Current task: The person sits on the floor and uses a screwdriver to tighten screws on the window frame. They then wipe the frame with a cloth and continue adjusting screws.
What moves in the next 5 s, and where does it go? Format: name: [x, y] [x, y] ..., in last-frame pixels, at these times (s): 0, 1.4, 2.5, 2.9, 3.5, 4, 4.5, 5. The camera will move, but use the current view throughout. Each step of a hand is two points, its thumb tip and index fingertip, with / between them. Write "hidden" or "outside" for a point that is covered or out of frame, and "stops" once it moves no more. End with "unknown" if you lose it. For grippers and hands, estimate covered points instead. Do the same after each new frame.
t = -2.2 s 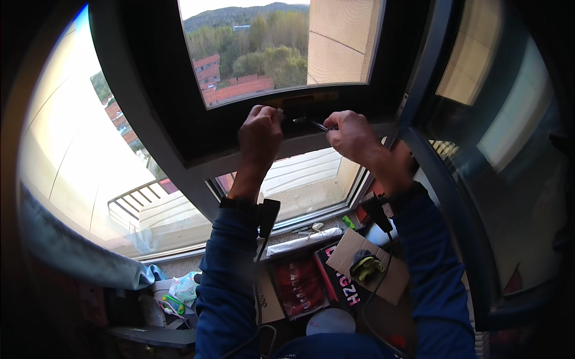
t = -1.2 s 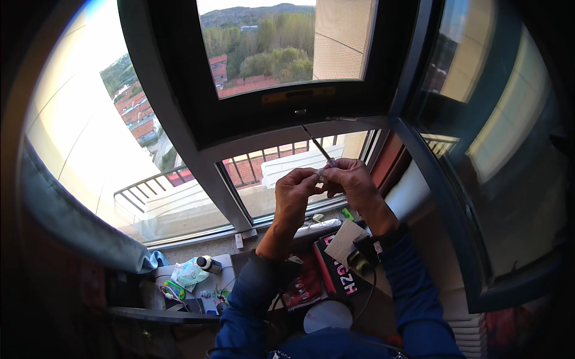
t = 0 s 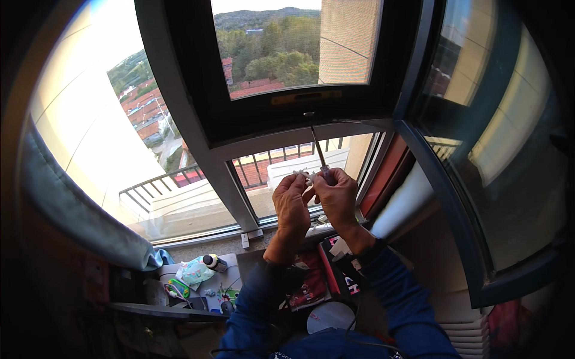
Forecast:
screwdriver with clear handle: [323, 165] [321, 188] [328, 140] [343, 131] [340, 135] [334, 125] stops
small white cloth scrap: [305, 176] [316, 196] [317, 136] [316, 117] hidden hidden hidden hidden
left hand: [298, 175]/[303, 174] [313, 200]/[319, 200] [313, 155]/[314, 153] [311, 116]/[311, 117] [309, 112]/[309, 114] [304, 112]/[308, 110] [293, 116]/[300, 112] [292, 113]/[299, 111]
right hand: [316, 175]/[318, 181] [318, 202]/[322, 197] [320, 149]/[321, 154] [337, 136]/[340, 130] [339, 138]/[338, 133] [337, 129]/[336, 124] [343, 129]/[341, 124] [339, 126]/[337, 122]

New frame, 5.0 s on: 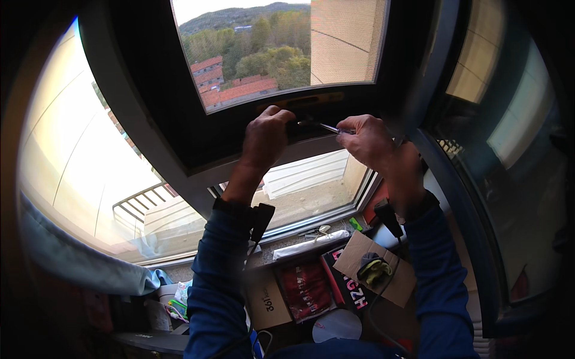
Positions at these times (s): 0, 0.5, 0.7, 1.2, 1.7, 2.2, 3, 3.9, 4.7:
left hand: [282, 121]/[291, 118] [278, 118]/[289, 114] [281, 119]/[291, 116] [288, 125]/[297, 120] [296, 129]/[298, 127] [297, 127]/[299, 124] [275, 113]/[286, 110] stops

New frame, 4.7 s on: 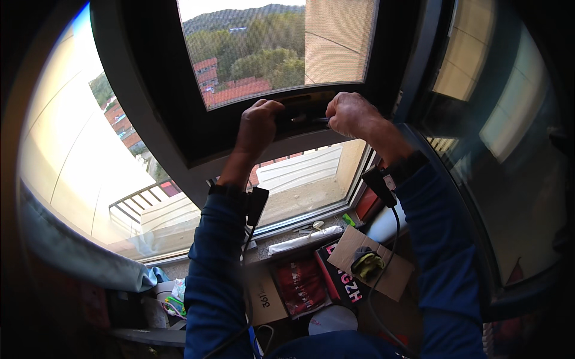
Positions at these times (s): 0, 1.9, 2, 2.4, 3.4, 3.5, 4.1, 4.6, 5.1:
screwdriver with clear handle: [323, 119] [322, 123] [320, 122] [318, 120] [316, 189] [316, 191] [324, 186] [327, 179] [325, 174]
left hand: [272, 109]/[281, 106] [271, 109]/[280, 105] [271, 109]/[280, 105] [271, 108]/[279, 105] [282, 189]/[311, 178] [282, 192]/[313, 180] [306, 197]/[316, 196] [303, 192]/[308, 193] [307, 195]/[310, 197]
right hand: [335, 123]/[331, 120] [329, 127]/[326, 124] [329, 127]/[326, 124] [327, 130]/[325, 127] [311, 204]/[312, 201] [312, 204]/[315, 202] [315, 200]/[316, 203] [313, 193]/[315, 197] [316, 189]/[318, 190]

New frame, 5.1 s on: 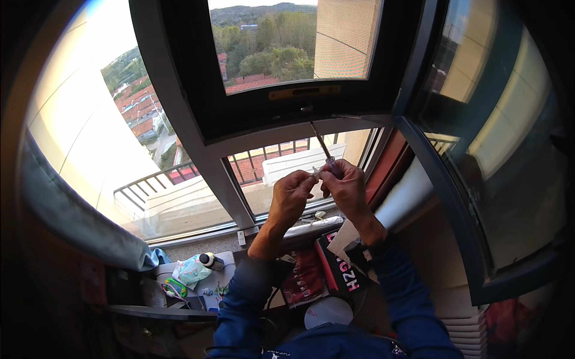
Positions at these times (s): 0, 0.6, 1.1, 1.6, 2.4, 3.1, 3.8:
screwdriver with clear handle: [330, 159] [348, 144] [319, 104] [307, 102] [334, 122] [320, 117] [323, 121]
small white cloth scrap: [315, 172] [340, 154] [316, 120] [305, 110] stops
left hand: [313, 177]/[315, 180] [317, 200]/[315, 202] [270, 124]/[265, 126] stops
right hand: [321, 171]/[322, 173] [342, 153]/[343, 157] [318, 112]/[323, 112] [307, 108]/[310, 108] [336, 125]/[334, 118] [326, 121]/[325, 121] [328, 122]/[326, 122]

